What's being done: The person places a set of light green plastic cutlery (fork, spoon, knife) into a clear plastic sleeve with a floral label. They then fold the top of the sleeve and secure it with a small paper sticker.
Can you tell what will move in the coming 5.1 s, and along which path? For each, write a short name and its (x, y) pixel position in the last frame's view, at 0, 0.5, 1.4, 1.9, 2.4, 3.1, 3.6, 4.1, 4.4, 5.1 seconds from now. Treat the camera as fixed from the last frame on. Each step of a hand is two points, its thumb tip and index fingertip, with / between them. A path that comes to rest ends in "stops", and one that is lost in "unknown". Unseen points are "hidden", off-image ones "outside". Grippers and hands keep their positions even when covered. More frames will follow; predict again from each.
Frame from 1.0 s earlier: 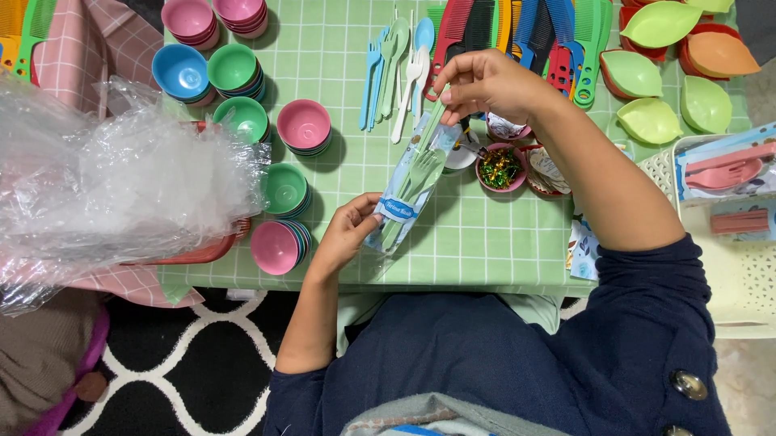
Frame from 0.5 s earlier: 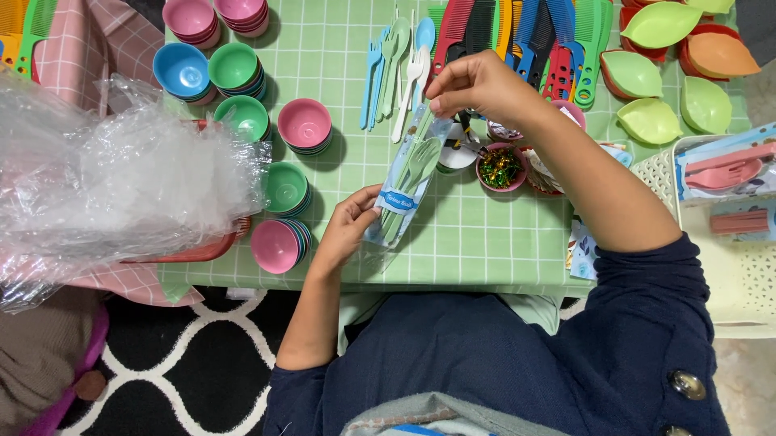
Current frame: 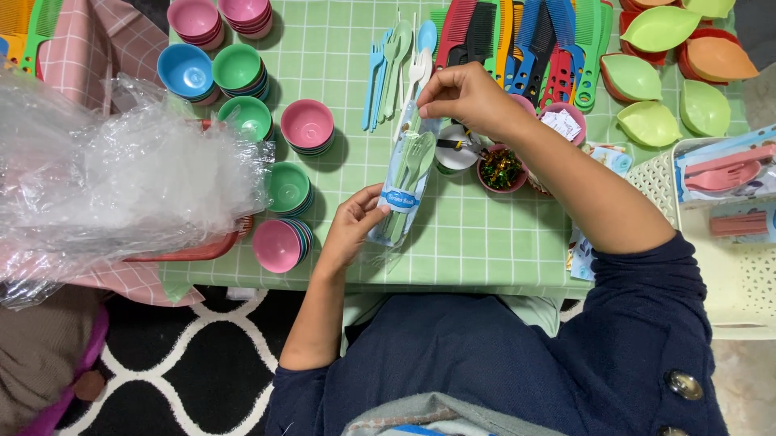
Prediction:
clear floral sleeve with green cutlery: (406, 178) (406, 176) (439, 199) (452, 213) (471, 210) (452, 211) (441, 219) (427, 210) (420, 192) (441, 199)
light green plastic chopsticks: (399, 170) (396, 170) hidden hidden hidden hidden hidden (414, 207) (406, 197) hidden
left hand: (389, 208)/(394, 186) (386, 205)/(393, 187) (420, 211)/(429, 196) (426, 192)/(429, 179) (453, 181)/(456, 181) (449, 167)/(454, 169) (401, 188)/(393, 146) (422, 221)/(420, 206) (422, 216)/(415, 201) (423, 176)/(429, 165)
right hand: (418, 113)/(417, 106) (421, 99)/(415, 79) (474, 173)/(466, 167) (482, 181)/(473, 187) (480, 184)/(485, 178) (456, 176)/(470, 163) (457, 164)/(477, 180) (446, 158)/(457, 163) (466, 159)/(482, 106) (475, 171)/(490, 139)

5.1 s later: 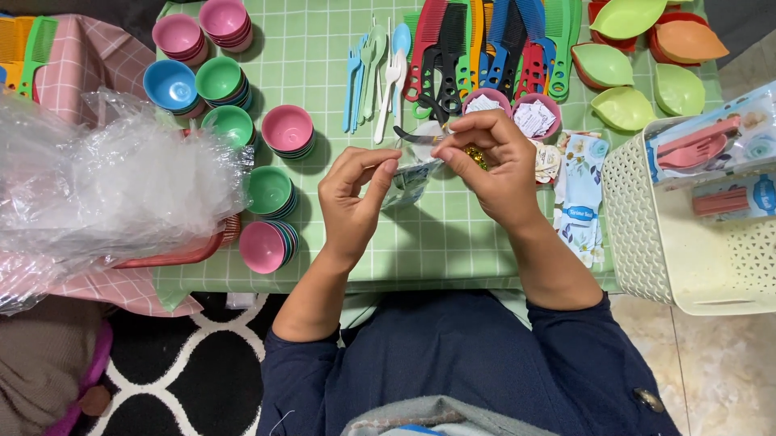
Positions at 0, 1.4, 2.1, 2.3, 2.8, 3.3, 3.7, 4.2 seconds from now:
clear floral sleeve with green cutlery: (410, 182) (405, 188) (411, 196) (412, 196) (416, 199) (414, 195) (397, 203) (396, 211)
left hand: (391, 160)/(396, 149) (366, 160)/(361, 151) (397, 178)/(395, 172) (392, 177)/(401, 174) (391, 186)/(400, 184) (387, 178)/(395, 176) (343, 160)/(354, 154) (346, 186)/(347, 182)
right hand: (440, 153)/(453, 121) (435, 152)/(446, 146) (425, 168)/(425, 164) (433, 168)/(430, 172) (434, 172)/(439, 186) (435, 165)/(436, 179) (407, 224)/(412, 155) (410, 209)/(403, 188)

